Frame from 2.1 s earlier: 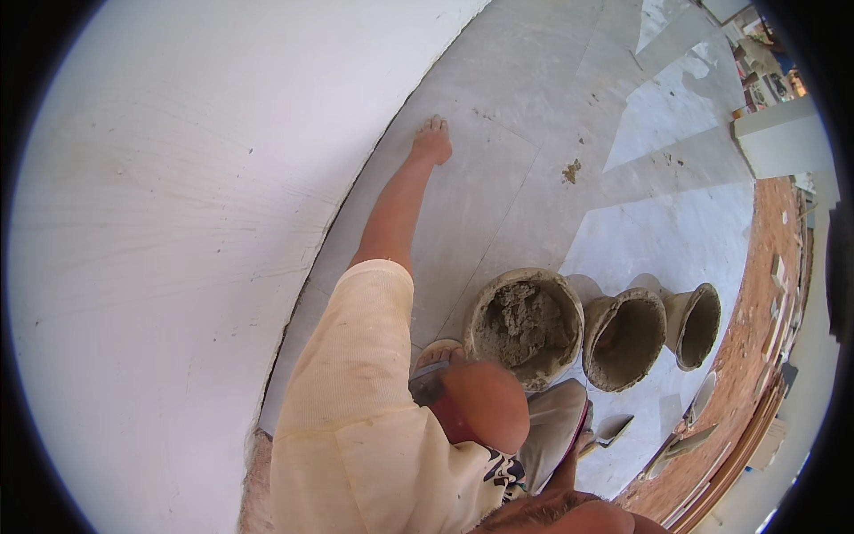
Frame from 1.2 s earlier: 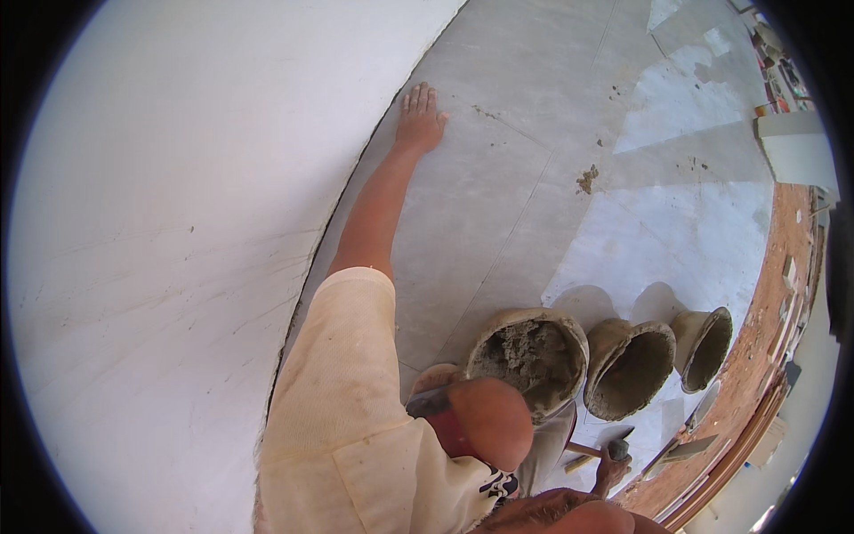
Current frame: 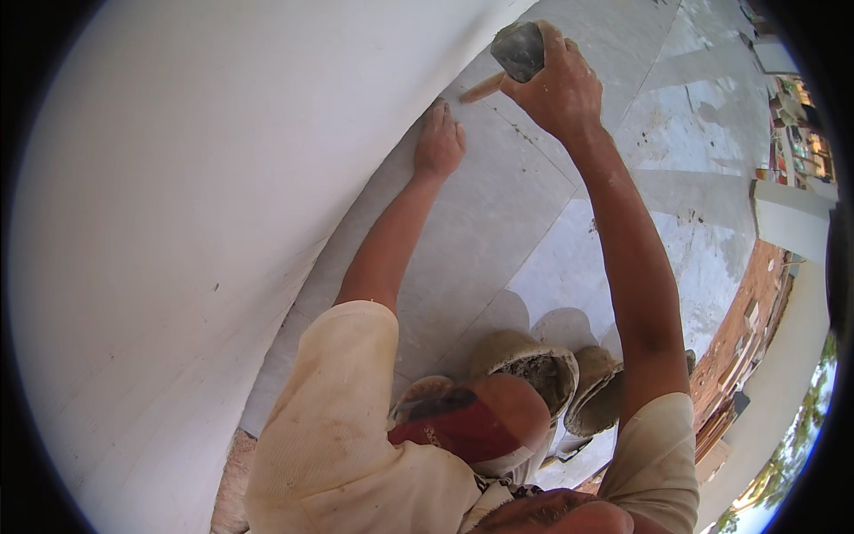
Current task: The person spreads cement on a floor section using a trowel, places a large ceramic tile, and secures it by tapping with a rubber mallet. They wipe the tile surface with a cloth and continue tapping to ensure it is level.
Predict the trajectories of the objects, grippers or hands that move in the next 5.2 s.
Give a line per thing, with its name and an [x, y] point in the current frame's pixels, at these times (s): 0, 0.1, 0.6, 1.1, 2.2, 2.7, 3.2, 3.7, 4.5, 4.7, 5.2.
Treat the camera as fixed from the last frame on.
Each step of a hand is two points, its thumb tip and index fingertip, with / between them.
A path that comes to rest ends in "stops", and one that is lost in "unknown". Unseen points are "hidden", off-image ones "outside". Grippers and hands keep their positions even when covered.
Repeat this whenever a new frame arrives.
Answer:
black rubber mallet with wooden handle: [515, 56] [509, 51] [492, 50] [602, 112] [629, 175] [645, 190] [643, 205] [651, 233] [402, 389] [393, 390] [435, 361]
left hand: [462, 125]/[447, 104] [463, 126]/[447, 106] [461, 126]/[445, 105] [478, 129]/[472, 100] [535, 162]/[536, 130] [468, 124]/[452, 92] [405, 301]/[386, 267] [382, 355]/[350, 327] [383, 350]/[336, 320] unknown
right hand: [511, 71]/[543, 17] [504, 73]/[530, 17] [487, 69]/[510, 11] [593, 134]/[625, 84] [622, 191]/[657, 156] [633, 202]/[674, 176] [629, 215]/[674, 193] [636, 242]/[679, 223] [419, 398]/[397, 367] [408, 399]/[386, 368] [446, 375]/[445, 333]

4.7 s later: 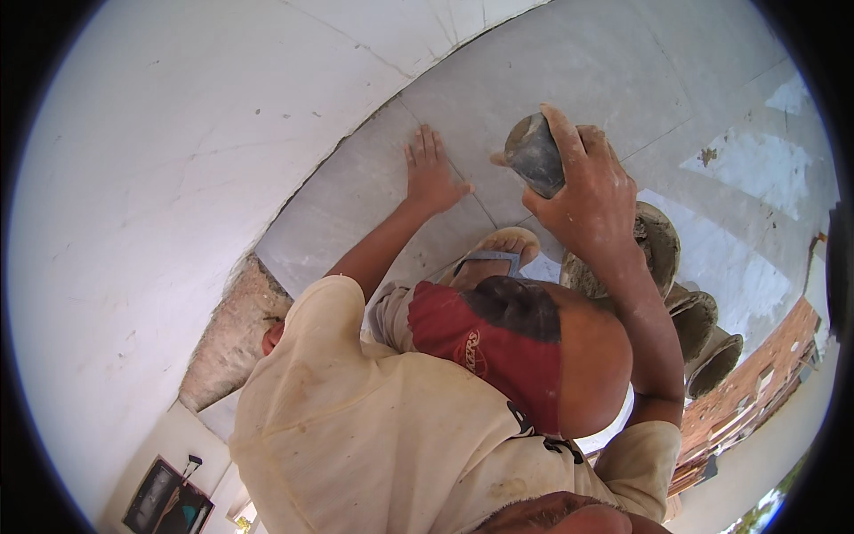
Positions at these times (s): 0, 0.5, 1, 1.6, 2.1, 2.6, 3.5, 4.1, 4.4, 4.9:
black rubber mallet with wooden handle: [534, 155] [585, 148] [685, 149] [657, 138] [658, 153] [667, 161] [714, 114] stops
right hand: [539, 185]/[548, 110] [584, 179]/[613, 110] [669, 160]/[716, 141] [659, 129]/[684, 134] [653, 151]/[690, 165] [667, 165]/[681, 194] [713, 125]/[717, 130] stops

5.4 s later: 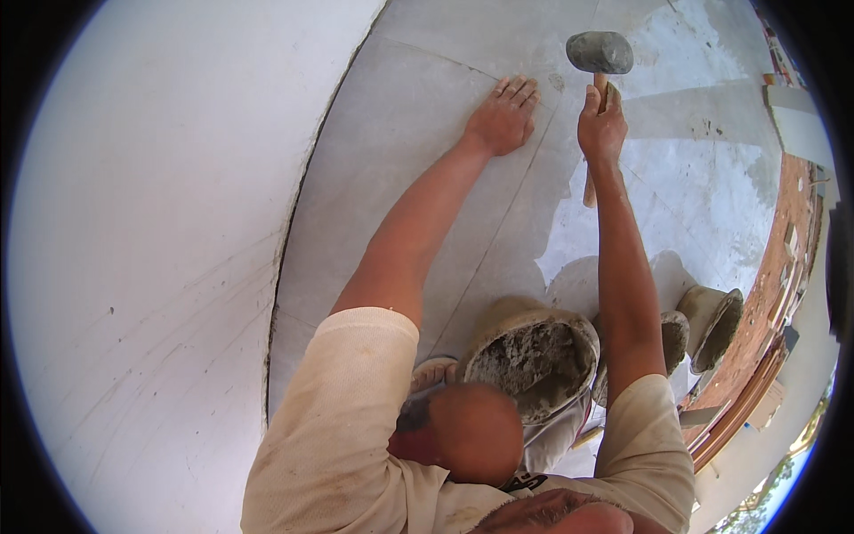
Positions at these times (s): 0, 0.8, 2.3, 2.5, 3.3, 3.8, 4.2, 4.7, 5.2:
black rubber mallet with wooden handle: [599, 65] [615, 148] [631, 167] [691, 216] outside outside hidden hidden hidden
left hand: [533, 118]/[536, 93] [522, 110]/[510, 79] [384, 260]/[363, 232] [378, 330]/[360, 302] outside outside outside [747, 512]/[730, 496] unknown
right hand: [592, 88]/[604, 82] [605, 175]/[617, 176] [623, 184]/[622, 192] [675, 244]/[665, 247] outside outside unknown

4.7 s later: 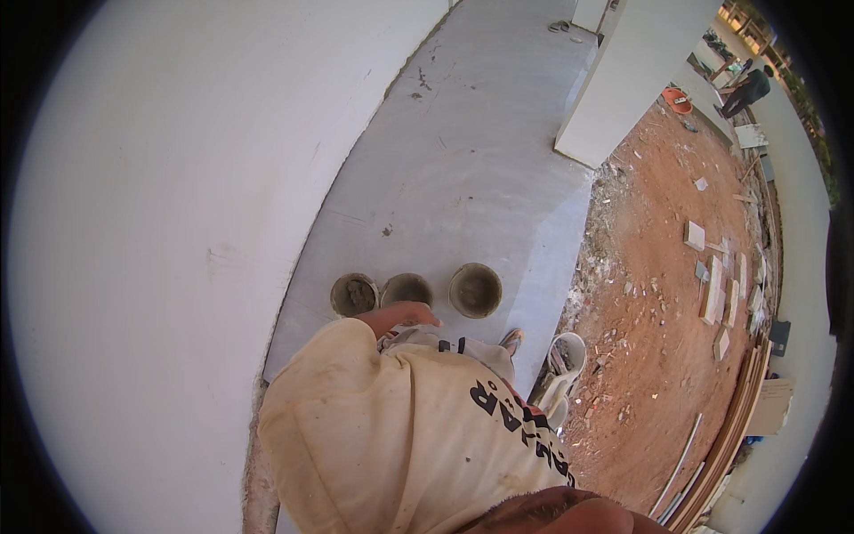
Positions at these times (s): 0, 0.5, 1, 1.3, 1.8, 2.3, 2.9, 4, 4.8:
black rubber mallet with wooden handle: hidden hidden hidden hidden hidden [520, 96] [447, 81] [422, 109] [422, 108]
left hand: [443, 326]/[426, 321] [511, 312]/[495, 326] [530, 255]/[519, 276] [536, 220]/[524, 238] [522, 169]/[505, 184] [485, 128]/[478, 148] [427, 118]/[422, 140] [372, 142]/[357, 155] [416, 151]/[396, 162]

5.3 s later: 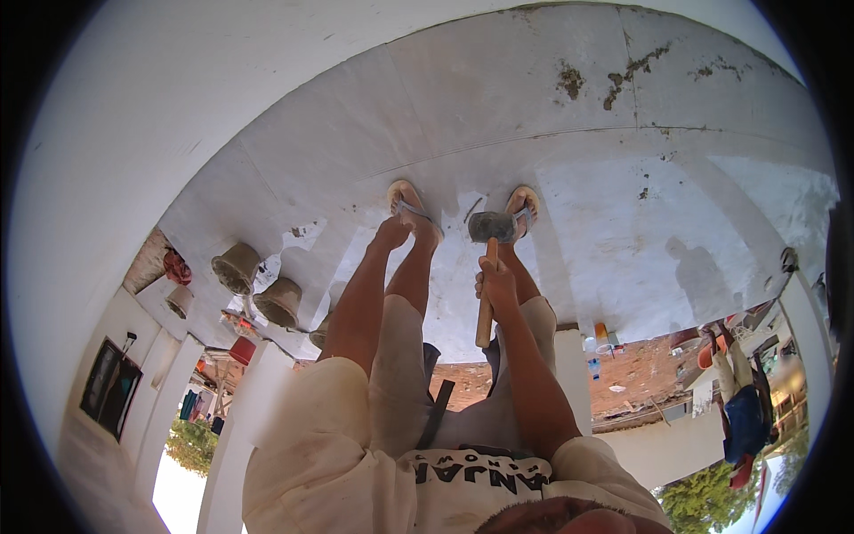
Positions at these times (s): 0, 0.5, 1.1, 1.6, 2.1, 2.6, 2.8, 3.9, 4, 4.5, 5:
black rubber mallet with wooden handle: [491, 236] [603, 293] [609, 351] [461, 373] [398, 368] [325, 326] [321, 347] [278, 371] [269, 368] [265, 378] [264, 390]
left hand: [417, 225]/[404, 216] [418, 367]/[422, 362] [437, 441]/[443, 423] [412, 474]/[437, 460] [410, 463]/[429, 448] [407, 467]/[414, 453] [400, 473]/[406, 461] [347, 450]/[359, 440] [341, 446]/[352, 436] [319, 429]/[331, 422] [282, 420]/[294, 418]
right hand: [480, 259]/[480, 263] [589, 316]/[588, 317] [605, 364]/[612, 372] [479, 382]/[495, 386] [411, 375]/[422, 373] [339, 334]/[348, 324] [334, 356]/[342, 347] [283, 376]/[287, 371] [274, 373]/[278, 369] [267, 381]/[274, 381] [273, 397]/[279, 399]

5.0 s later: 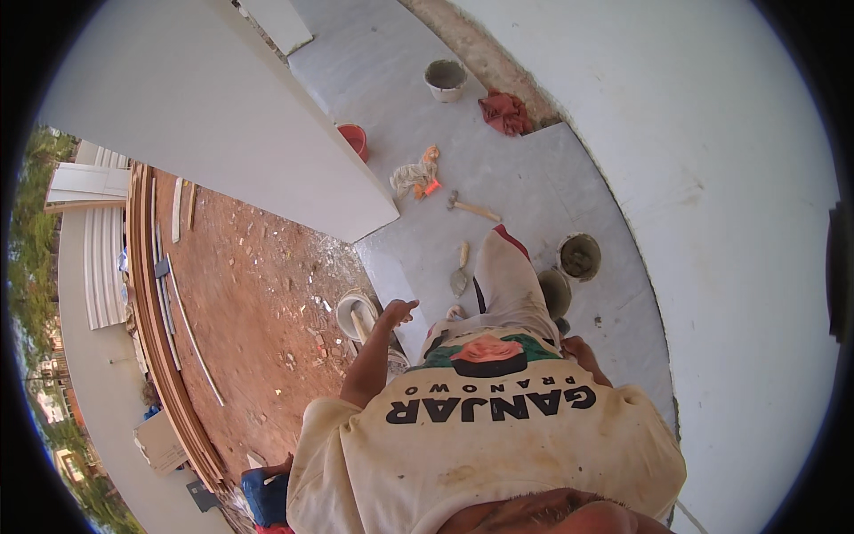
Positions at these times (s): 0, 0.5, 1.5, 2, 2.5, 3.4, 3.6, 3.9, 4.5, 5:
black rubber mallet with wooden handle: [562, 327] [560, 266] [573, 154] [553, 100] [540, 94] [510, 72] [498, 68] [477, 84] [434, 109] [441, 94]
left hand: [417, 300]/[410, 315] [440, 262]/[431, 278] [444, 144]/[439, 162] [431, 107]/[428, 121] [443, 137]/[440, 154] [464, 84]/[466, 99] [476, 89]/[475, 109] [510, 103]/[488, 127] [529, 117]/[501, 141] [505, 112]/[487, 135]
right hand: [560, 340]/[562, 350] [565, 278]/[568, 289] [577, 167]/[584, 181] [556, 107]/[570, 119] [551, 103]/[558, 112] [515, 71]/[523, 78] [502, 68]/[510, 73] [481, 87]/[486, 93] [446, 124]/[450, 126] [507, 125]/[510, 127]

